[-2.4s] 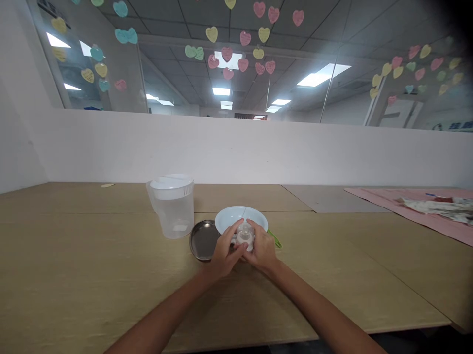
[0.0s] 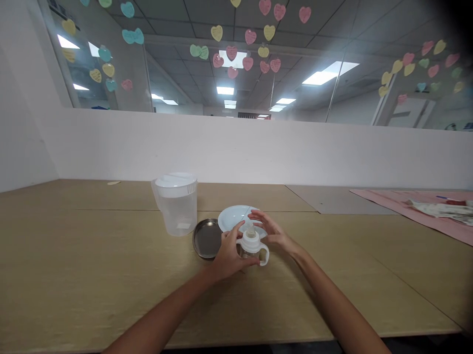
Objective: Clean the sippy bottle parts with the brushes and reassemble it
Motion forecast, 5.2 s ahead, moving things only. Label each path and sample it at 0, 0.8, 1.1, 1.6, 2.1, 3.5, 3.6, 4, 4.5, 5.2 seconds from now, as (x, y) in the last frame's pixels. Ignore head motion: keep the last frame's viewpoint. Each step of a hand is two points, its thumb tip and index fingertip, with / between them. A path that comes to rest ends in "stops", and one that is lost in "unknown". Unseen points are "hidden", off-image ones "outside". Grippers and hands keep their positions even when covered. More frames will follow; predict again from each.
white screw collar ring: (251, 237) (279, 206) (268, 213) (264, 218) (276, 225) (251, 233) stops
clear silicone nipple: (251, 228) (290, 210) (277, 214) (268, 220) (270, 224) hidden hidden hidden hidden hidden
translucent pitcher with white lid: (177, 204) (177, 204) (177, 204) (177, 204) (177, 204) hidden hidden (200, 202) (214, 201) (174, 203)
left hand: (261, 263)/(245, 223) (260, 262)/(243, 223) (260, 262)/(244, 223) (260, 260)/(248, 222) (275, 225)/(276, 222) unknown
right hand: (260, 240)/(251, 214) (278, 210)/(272, 202) (265, 215)/(262, 216) (261, 222)/(264, 206) (267, 226)/(271, 214) (263, 221)/(260, 222) (265, 219)/(262, 221) (272, 217)/(267, 221) (270, 217)/(267, 222) (275, 220)/(271, 223)

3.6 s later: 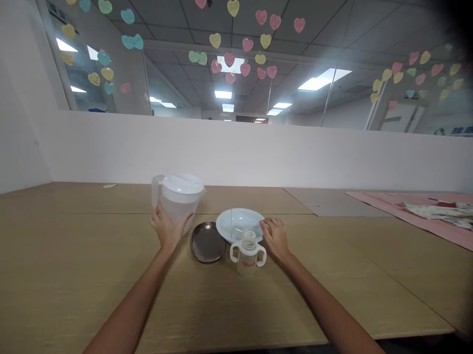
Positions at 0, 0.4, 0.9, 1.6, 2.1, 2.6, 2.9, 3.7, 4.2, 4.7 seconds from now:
bottle straw with white weight: hidden hidden hidden hidden hidden hidden (234, 222) (235, 228) (215, 230) hidden
translucent pitcher with white lid: hidden (198, 206) (212, 204) (172, 207) stops
yellow sponge brush with green handle: hidden hidden hidden hidden hidden (267, 223) (275, 214) (258, 224) (258, 215) (260, 222)
right hand: (263, 223)/(260, 224) (269, 220)/(265, 224) (268, 220)/(265, 226) (272, 223)/(268, 226) (272, 233)/(270, 236) (273, 231)/(271, 235) (284, 221)/(279, 226) (271, 223)/(275, 239) (271, 218)/(272, 222) (273, 216)/(271, 219)

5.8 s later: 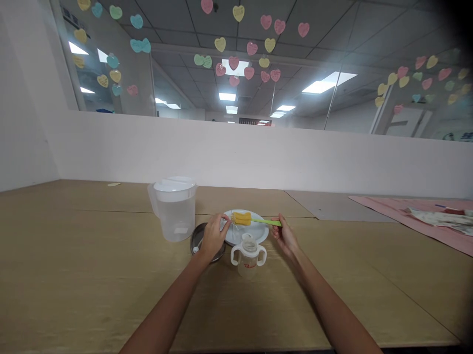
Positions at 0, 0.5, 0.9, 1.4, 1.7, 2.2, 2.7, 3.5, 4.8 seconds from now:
clear dome cap: (237, 234) (237, 234) (237, 234) (237, 234) (237, 234) (238, 236) (238, 239) (237, 233) (227, 214)
clear silicone nipple: (229, 221) (237, 223) (237, 219) (210, 215) (213, 227) (211, 231) (209, 236) hidden hidden
yellow sponge brush with green handle: (256, 221) (261, 224) (260, 222) (273, 219) (272, 224) (267, 228) (263, 233) (269, 223) (257, 219)
left hand: (229, 221)/(229, 219) (236, 225)/(239, 220) (236, 224)/(237, 217) (209, 212)/(210, 217) (213, 228)/(212, 226) (236, 231)/(238, 232) (244, 240)/(241, 242) (241, 232)/(239, 235) (227, 220)/(219, 212)
right hand: (280, 214)/(274, 220) (279, 215)/(277, 223) (277, 216)/(275, 222) (293, 214)/(289, 220) (296, 214)/(290, 220) (284, 214)/(275, 223) (286, 214)/(276, 225) (300, 217)/(290, 223) (278, 214)/(275, 221)

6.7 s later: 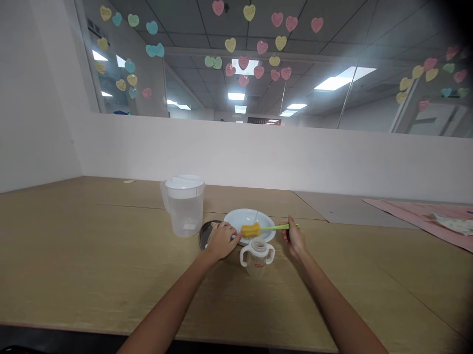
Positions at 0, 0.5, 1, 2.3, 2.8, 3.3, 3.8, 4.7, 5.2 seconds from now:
sippy bottle body with white handles: (257, 258) (257, 258) (257, 258) (257, 258) (257, 258) (257, 258) (264, 256) (241, 229) (234, 221)
white screw collar ring: (236, 236) (233, 229) (235, 226) (223, 216) (217, 231) stops
yellow sponge brush with green handle: (265, 229) (261, 227) (262, 229) (264, 221) (266, 222) (268, 222) (271, 221) (280, 218) (269, 219)
left hand: (242, 234)/(238, 240) (240, 234)/(242, 236) (243, 233)/(243, 239) (224, 216)/(223, 210) (222, 233)/(221, 223) (214, 240)/(223, 223) (271, 264)/(273, 244) (246, 237)/(250, 219) (236, 231)/(252, 224)
right hand: (289, 215)/(282, 224) (283, 216)/(275, 224) (283, 216)/(276, 226) (287, 214)/(281, 221) (289, 215)/(285, 222) (290, 215)/(287, 222) (294, 215)/(290, 222) (297, 212)/(294, 220) (292, 213)/(288, 220)

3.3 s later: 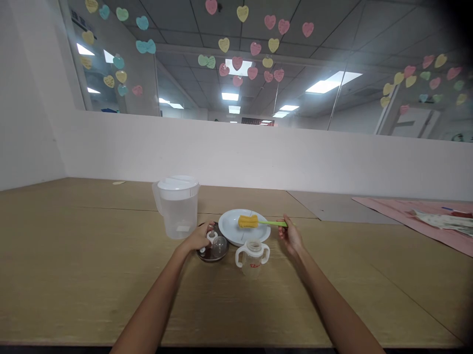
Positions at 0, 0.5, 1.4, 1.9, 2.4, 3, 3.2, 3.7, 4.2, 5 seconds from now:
sippy bottle body with white handles: (252, 258) (259, 257) (236, 230) (229, 222) (254, 252) (252, 254) stops
clear silicone nipple: hidden (210, 228) (210, 228) (210, 228) (210, 228) (210, 228) (210, 228) (211, 228) (213, 212) (235, 219)
yellow sponge brush with green handle: (262, 222) (265, 221) (274, 218) (264, 219) (268, 227) (274, 237) (275, 240) stops
thin wire straw brush: hidden hidden hidden hidden (248, 218) (248, 218) (248, 218) (245, 212) (259, 181) (239, 179)
left hand: (209, 241)/(218, 224) (266, 264)/(268, 244) (241, 238)/(245, 220) (231, 232)/(247, 225) (253, 255)/(250, 236) (253, 261)/(251, 232) (234, 235)/(233, 218) (213, 225)/(210, 235) (212, 217)/(213, 217) (237, 221)/(237, 218)
right hand: (284, 214)/(281, 222) (288, 214)/(284, 222) (291, 212)/(287, 220) (286, 213)/(282, 220) (276, 233)/(274, 235) (281, 232)/(282, 234) (272, 216)/(270, 218) (251, 221)/(248, 223) (261, 198)/(254, 190) (237, 199)/(230, 196)

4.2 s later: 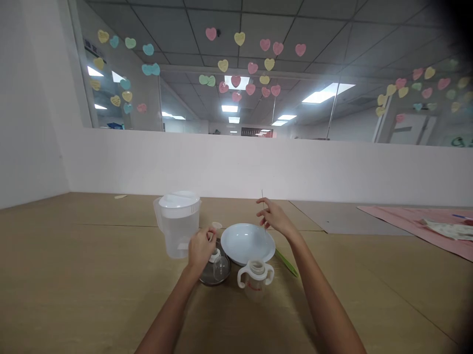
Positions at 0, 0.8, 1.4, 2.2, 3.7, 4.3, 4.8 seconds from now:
clear silicone nipple: (216, 228) (239, 236) (239, 238) (238, 239) (231, 232) (233, 230) (239, 233)
thin wire straw brush: (263, 207) (243, 212) (245, 218) (238, 234) hidden (255, 219) hidden
left hand: (215, 233)/(215, 233) (241, 238)/(241, 235) (242, 242)/(243, 239) (241, 242)/(243, 240) (235, 236)/(238, 235) (235, 235)/(237, 232) (238, 238)/(237, 235)
right hand: (264, 213)/(257, 204) (241, 217)/(233, 214) (240, 218)/(234, 212) (241, 231)/(237, 231) (230, 222)/(236, 230) (269, 199)/(271, 207) (244, 238)/(240, 233)

